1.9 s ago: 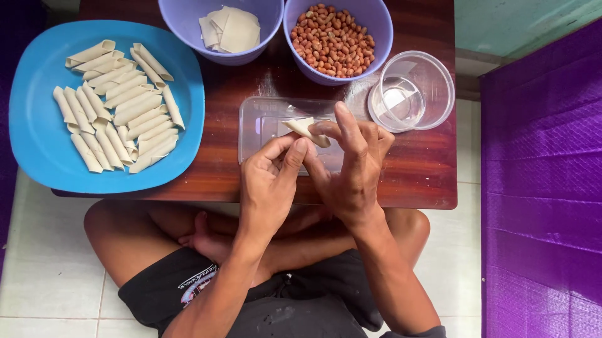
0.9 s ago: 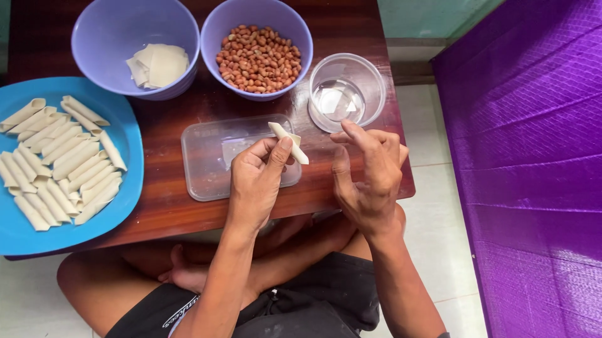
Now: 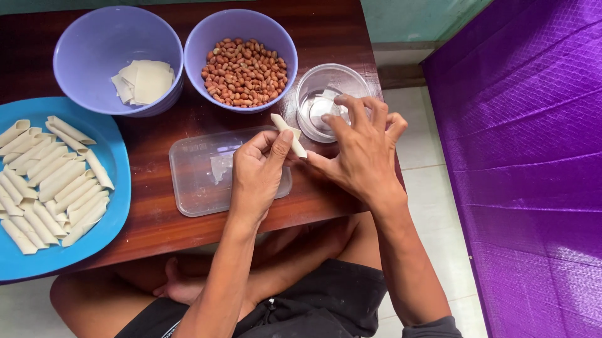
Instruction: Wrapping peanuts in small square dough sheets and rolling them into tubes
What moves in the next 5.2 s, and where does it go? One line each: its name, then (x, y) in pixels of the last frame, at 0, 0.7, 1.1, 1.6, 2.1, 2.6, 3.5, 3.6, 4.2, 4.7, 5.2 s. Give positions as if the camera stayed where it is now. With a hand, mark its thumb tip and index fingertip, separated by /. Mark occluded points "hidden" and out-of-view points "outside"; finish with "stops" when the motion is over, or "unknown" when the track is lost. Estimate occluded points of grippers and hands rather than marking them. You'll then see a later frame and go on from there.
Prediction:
rolled dough tube: (289, 135) (274, 144) (254, 155) (252, 165) (253, 165) (255, 166) (254, 166) (254, 166) (173, 187) (80, 159) (93, 156)
left hand: (289, 129)/(295, 142) (272, 142)/(281, 155) (250, 154)/(259, 174) (249, 161)/(255, 176) (249, 159)/(257, 174) (251, 161)/(257, 175) (256, 162)/(257, 171) (256, 162)/(257, 171) (179, 194)/(178, 197) (39, 177)/(50, 175) (28, 168)/(40, 164)
right hand: (307, 152)/(325, 124) (323, 147)/(333, 127) (312, 168)/(306, 150) (280, 181)/(257, 167) (283, 183)/(257, 167) (287, 182)/(257, 164) (279, 183)/(274, 151) (279, 186)/(277, 152) (162, 209)/(179, 145) (85, 169)/(70, 109) (98, 160)/(64, 107)

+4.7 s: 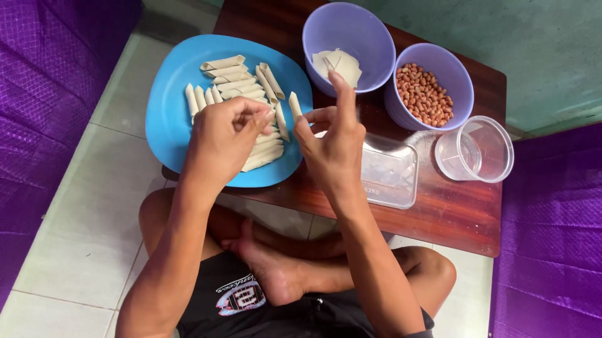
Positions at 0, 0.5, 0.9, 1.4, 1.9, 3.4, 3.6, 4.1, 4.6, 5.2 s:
left hand: (272, 112)/(273, 113) (263, 100)/(266, 101) (259, 98)/(262, 100) (251, 202)/(257, 199) (195, 192)/(204, 184) (191, 139)/(204, 95) (183, 143)/(199, 99) (193, 155)/(214, 125) (191, 154)/(215, 123) (168, 151)/(170, 118)
right hand: (304, 121)/(332, 74) (292, 116)/(303, 66) (304, 114)/(317, 69) (308, 172)/(318, 164) (273, 204)/(271, 179) (280, 189)/(282, 170) (282, 188)/(285, 171) (282, 188)/(285, 170) (283, 187)/(286, 166) (292, 179)/(294, 162)

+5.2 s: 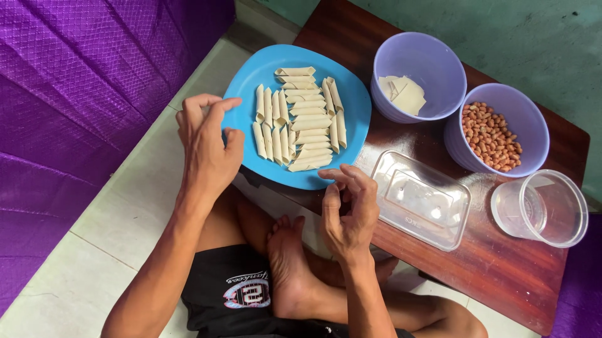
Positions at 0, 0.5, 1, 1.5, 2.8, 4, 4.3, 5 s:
left hand: (229, 135)/(238, 106) (260, 133)/(265, 108) (422, 211)/(433, 188) (431, 234)/(440, 206) (426, 240)/(434, 203) (419, 199)/(429, 171) (421, 202)/(428, 172) (430, 191)/(438, 168)
right hand: (334, 184)/(342, 168) (367, 179)/(377, 188) (485, 211)/(477, 196) (492, 214)/(485, 199) (495, 216)/(489, 200) (420, 212)/(449, 185) (421, 229)/(448, 202) (460, 189)/(449, 204)

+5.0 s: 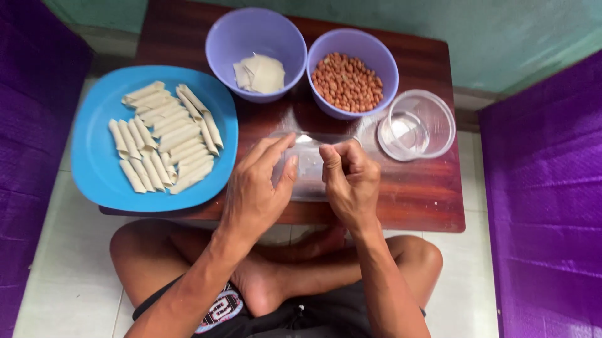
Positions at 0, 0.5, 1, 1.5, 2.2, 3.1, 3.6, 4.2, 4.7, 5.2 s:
square dough sheet: hidden (268, 74) (269, 67) (332, 154) (337, 161) (341, 158) (325, 162) (321, 168) (322, 163) (335, 168)
left hand: (298, 159)/(298, 134) (262, 82)/(259, 69) (262, 66)/(259, 71) (333, 138)/(343, 133) (332, 146)/(348, 123) (331, 151)/(336, 119) (333, 152)/(333, 120) (324, 145)/(335, 117) (310, 133)/(316, 105) (348, 161)/(351, 144)
right hand: (325, 145)/(324, 162) (290, 81)/(295, 83) (308, 86)/(318, 65) (355, 152)/(361, 130) (337, 149)/(362, 122) (358, 148)/(366, 126) (353, 153)/(368, 131) (335, 152)/(363, 126) (337, 156)/(366, 131) (350, 154)/(379, 134)

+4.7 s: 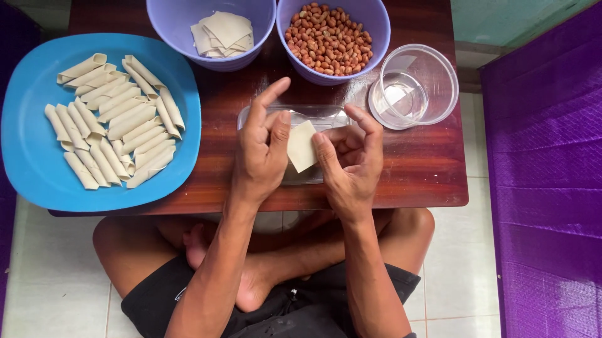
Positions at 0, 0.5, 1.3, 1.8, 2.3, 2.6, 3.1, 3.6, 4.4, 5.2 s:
square dough sheet: (302, 146) (317, 151) (310, 153) (333, 143) (313, 142) (311, 139) (312, 140) (312, 143) (303, 148) (310, 153)
left hand: (283, 112)/(288, 77) (330, 142)/(333, 121) (312, 131)/(315, 109) (323, 137)/(327, 124) (304, 124)/(317, 115) (303, 130)/(309, 104) (300, 139)/(306, 103) (297, 142)/(304, 105) (289, 122)/(301, 102) (310, 130)/(318, 106)
right hand: (319, 137)/(351, 104) (334, 133)/(366, 106) (324, 136)/(356, 105) (351, 129)/(390, 108) (331, 134)/(365, 109) (333, 134)/(367, 108) (333, 134)/(370, 109) (331, 136)/(368, 109) (324, 141)/(361, 110) (326, 137)/(363, 104)

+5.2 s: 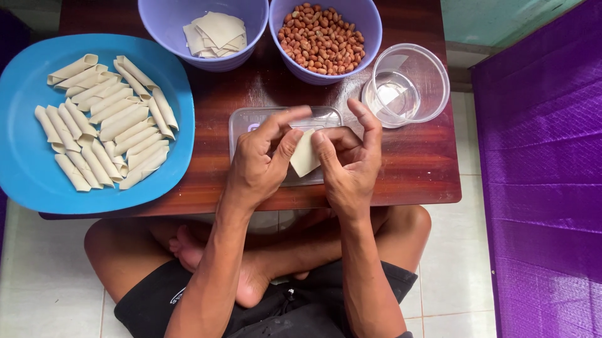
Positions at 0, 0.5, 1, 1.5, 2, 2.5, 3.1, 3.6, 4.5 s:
square dough sheet: (304, 152) (315, 147) (315, 144) (321, 145) (320, 145) (305, 160) (289, 143) (289, 156) (283, 150)
left hand: (303, 128)/(311, 104) (316, 138)/(319, 122) (314, 140)/(313, 118) (316, 140)/(322, 125) (317, 142)/(314, 118) (302, 127)/(310, 107) (284, 133)/(279, 91) (285, 178)/(286, 153) (284, 163)/(279, 148)
right hand: (320, 136)/(356, 102) (332, 132)/(369, 106) (331, 132)/(368, 106) (338, 128)/(374, 105) (339, 127)/(370, 108) (333, 123)/(347, 94) (307, 142)/(336, 93) (313, 147)/(322, 104) (284, 169)/(292, 133)

